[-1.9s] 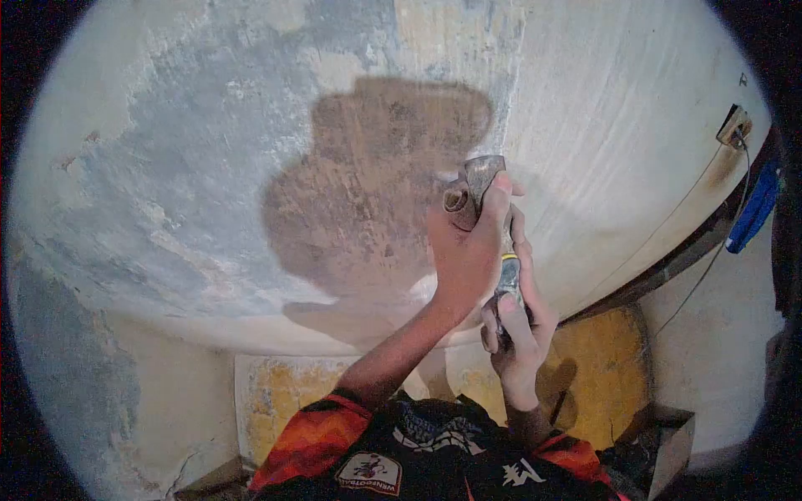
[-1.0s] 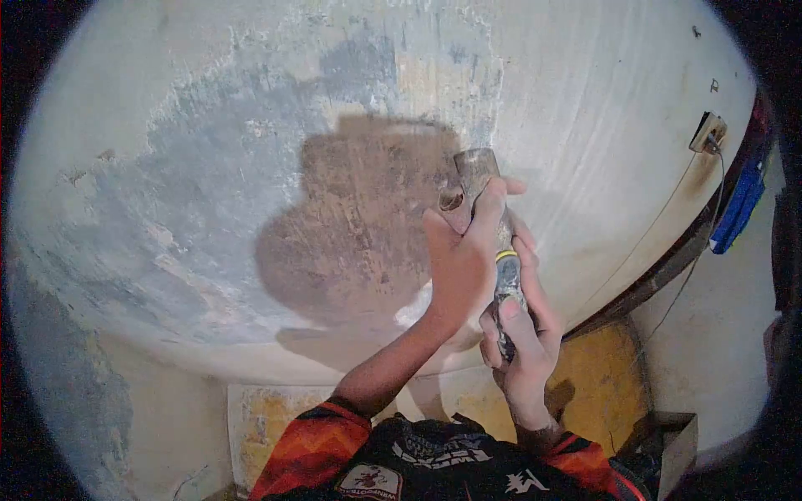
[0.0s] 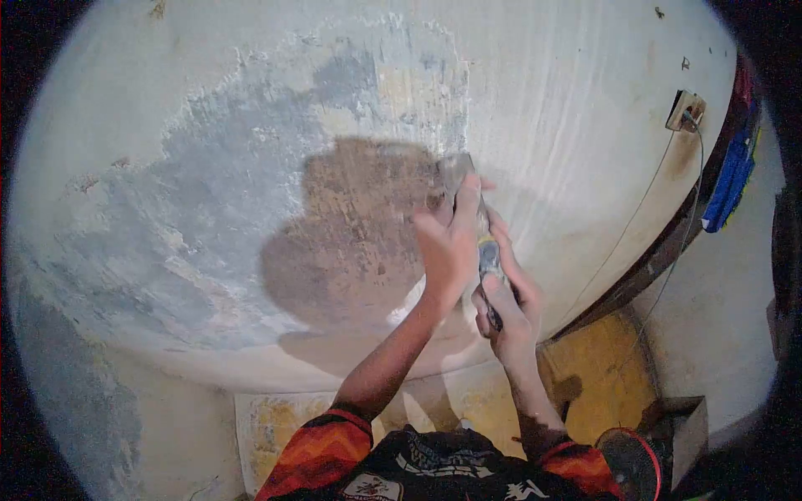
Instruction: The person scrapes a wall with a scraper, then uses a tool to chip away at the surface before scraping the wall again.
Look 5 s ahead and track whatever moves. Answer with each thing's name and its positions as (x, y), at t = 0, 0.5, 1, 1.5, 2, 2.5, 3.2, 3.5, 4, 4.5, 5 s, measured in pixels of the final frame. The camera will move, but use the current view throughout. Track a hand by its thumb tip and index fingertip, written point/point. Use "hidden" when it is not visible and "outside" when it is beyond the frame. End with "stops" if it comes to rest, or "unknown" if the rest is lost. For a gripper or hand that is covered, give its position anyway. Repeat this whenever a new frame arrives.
metal scraper with black and yellow handle: (482, 235) (484, 226) (492, 167) (490, 123) (494, 121) (505, 165) (498, 171) (500, 153) (500, 343) (495, 384) (451, 358)
small roll of sandpaper: (437, 207) (435, 187) (430, 120) (417, 69) (416, 66) (430, 110) (432, 118) (438, 114) (410, 357) (402, 406) (429, 342)
left hand: (473, 180)/(487, 193) (474, 153)/(488, 166) (478, 96)/(500, 117) (465, 73)/(478, 89) (471, 47)/(499, 71) (474, 89)/(495, 104) (470, 82)/(493, 107) (480, 93)/(486, 120) outside (412, 404)/(408, 409) (439, 332)/(446, 333)
right hand: (493, 270)/(493, 224) (499, 259)/(498, 207) (511, 217)/(505, 157) (507, 201)/(502, 137) (516, 174)/(501, 116) (530, 212)/(511, 154) (519, 214)/(505, 154) (516, 214)/(518, 158) (516, 468)/(522, 464) (490, 385)/(495, 386) (452, 364)/(450, 373)

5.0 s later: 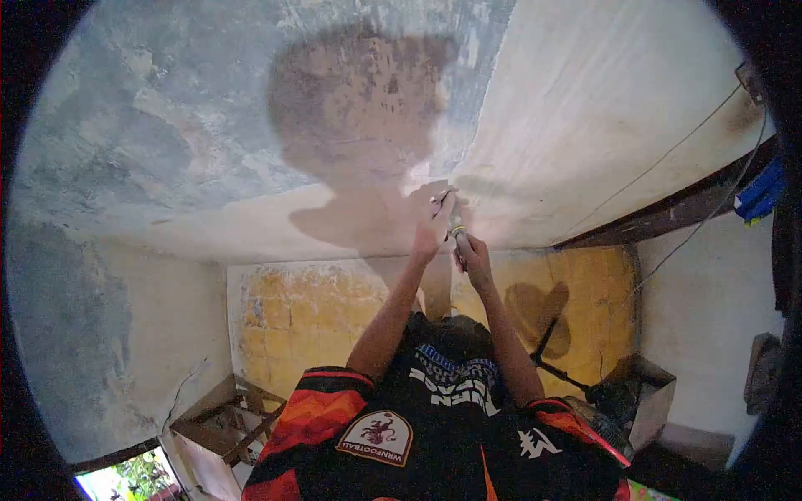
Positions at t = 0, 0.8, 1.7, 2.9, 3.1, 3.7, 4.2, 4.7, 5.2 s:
metal scraper with black and yellow handle: (457, 228) (463, 202) (462, 204) (469, 202) (486, 194) (494, 164) (481, 173) (475, 200) (466, 208)
small roll of sandpaper: (436, 204) (448, 184) (448, 186) (445, 180) (454, 175) (455, 158) (450, 171) (446, 189) (446, 191)
left hand: (449, 193)/(457, 197) (465, 172)/(465, 187) (466, 173)/(467, 186) (467, 171)/(472, 185) (475, 166)/(480, 181) (477, 147)/(489, 154) (470, 161)/(483, 164) (466, 180)/(476, 180) (465, 180)/(469, 185)
right hand: (458, 235)/(454, 245) (466, 211)/(459, 230) (464, 213)/(459, 233) (475, 227)/(480, 213) (495, 227)/(503, 199) (512, 171)/(509, 159) (499, 180)/(496, 168) (487, 224)/(491, 191) (466, 219)/(457, 221)

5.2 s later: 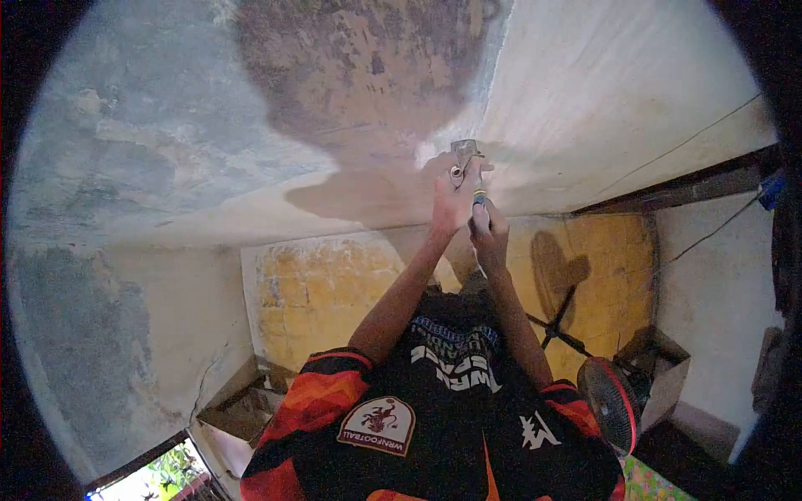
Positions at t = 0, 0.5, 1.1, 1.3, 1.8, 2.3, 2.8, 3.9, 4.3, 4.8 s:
metal scraper with black and yellow handle: (479, 192) (474, 188) (477, 177) (478, 178) (475, 183) (482, 179) (470, 188) (466, 182) (461, 184) (468, 170)
small roll of sandpaper: (456, 174) (456, 172) (458, 163) (458, 168) (457, 174) (461, 169) (453, 173) (447, 167) (446, 169) (452, 155)
left hand: (477, 162)/(482, 166) (472, 159)/(477, 172) (478, 148)/(481, 163) (477, 152)/(479, 171) (474, 156)/(475, 173) (481, 147)/(480, 153) (473, 160)/(475, 174) (463, 152)/(469, 169) (460, 156)/(463, 175) (464, 144)/(467, 152)
right hand: (479, 204)/(470, 205) (468, 204)/(471, 188) (473, 198)/(472, 196) (475, 194)/(473, 189) (473, 200)/(468, 203) (476, 195)/(473, 186) (469, 200)/(463, 204) (466, 193)/(463, 208) (459, 195)/(457, 210) (466, 186)/(458, 202)

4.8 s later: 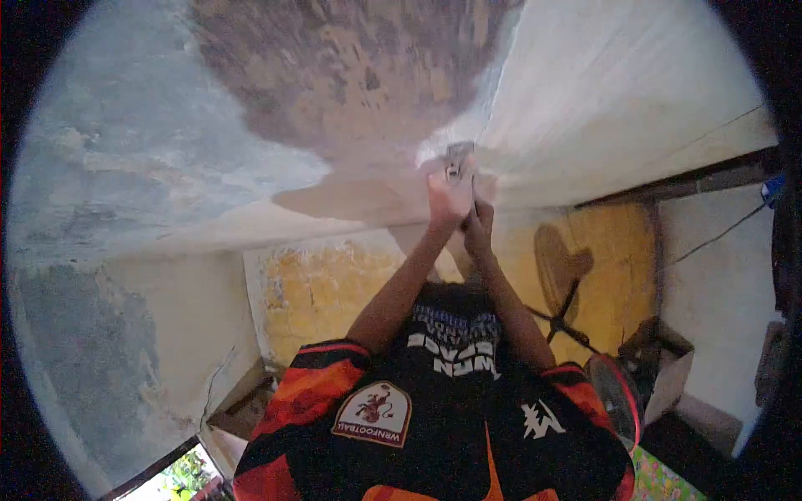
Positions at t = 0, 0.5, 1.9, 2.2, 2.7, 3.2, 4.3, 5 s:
metal scraper with black and yellow handle: (470, 187) (466, 198) (439, 206) (425, 204) (425, 200) (421, 203) (425, 206) (445, 194)
small roll of sandpaper: (452, 172) (450, 184) (405, 239) (382, 227) (382, 220) (377, 223) (379, 226) (396, 205)
left hand: (466, 160)/(469, 168) (465, 173)/(468, 183) (420, 247)/(413, 256) (396, 237)/(387, 244) (395, 223)/(383, 234) (396, 226)/(385, 236) (398, 228)/(376, 245) (398, 217)/(383, 232)
right hand: (467, 204)/(459, 219) (467, 208)/(461, 222) (432, 201)/(459, 171) (422, 192)/(455, 170) (432, 190)/(460, 170) (428, 195)/(457, 176) (431, 196)/(461, 173) (443, 192)/(477, 168)

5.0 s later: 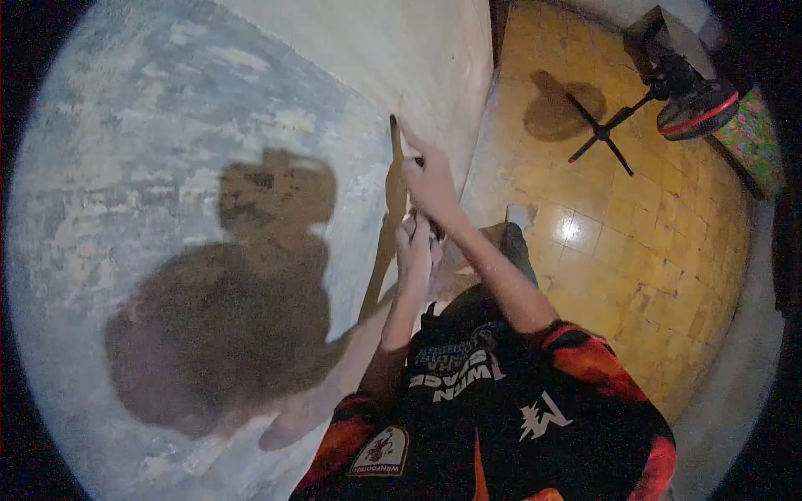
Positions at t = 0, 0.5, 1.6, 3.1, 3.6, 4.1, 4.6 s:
metal scraper with black and yellow handle: (417, 169) (413, 178) (421, 185) (554, 124) (542, 204) (449, 150) (444, 140)
small roll of sandpaper: (409, 223) (408, 235) (414, 239) (473, 230) (455, 210) (412, 167) (411, 152)
left hand: (422, 227)/(430, 249) (421, 225)/(428, 248) (429, 233)/(429, 240) (485, 229)/(476, 229) (531, 200)/(519, 200) (412, 145)/(402, 140) (404, 128)/(414, 127)
right hand: (413, 169)/(402, 125) (407, 173)/(394, 135) (408, 189)/(401, 150) (547, 129)/(542, 130) (548, 206)/(525, 204) (470, 148)/(463, 158) (461, 143)/(466, 156)

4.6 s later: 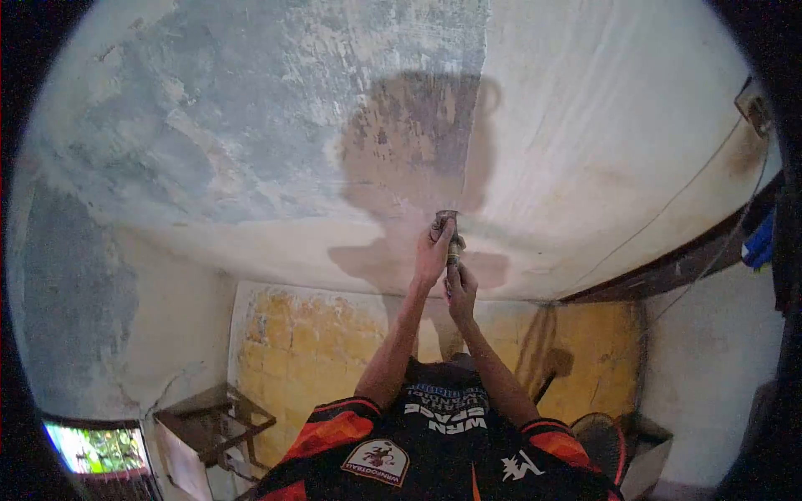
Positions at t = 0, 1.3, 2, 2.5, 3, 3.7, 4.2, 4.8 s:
metal scraper with black and yellow handle: (452, 253) (455, 246) (457, 248) (454, 248) (462, 222) (452, 254) (454, 253) (455, 243)
small roll of sandpaper: (436, 230) (441, 224) (442, 225) (440, 230) (444, 198) (437, 232) (440, 232) (443, 215)
left hand: (452, 221)/(456, 229) (457, 213)/(454, 237) (458, 214)/(463, 227) (455, 221)/(460, 227) (464, 182)/(468, 205) (454, 226)/(456, 224) (457, 228)/(460, 234) (460, 214)/(461, 226)
right hand: (455, 266)/(448, 273) (456, 263)/(448, 269) (457, 260)/(450, 257) (458, 258)/(449, 270) (458, 237)/(450, 243) (462, 266)/(451, 273) (455, 268)/(447, 268) (463, 251)/(448, 258)

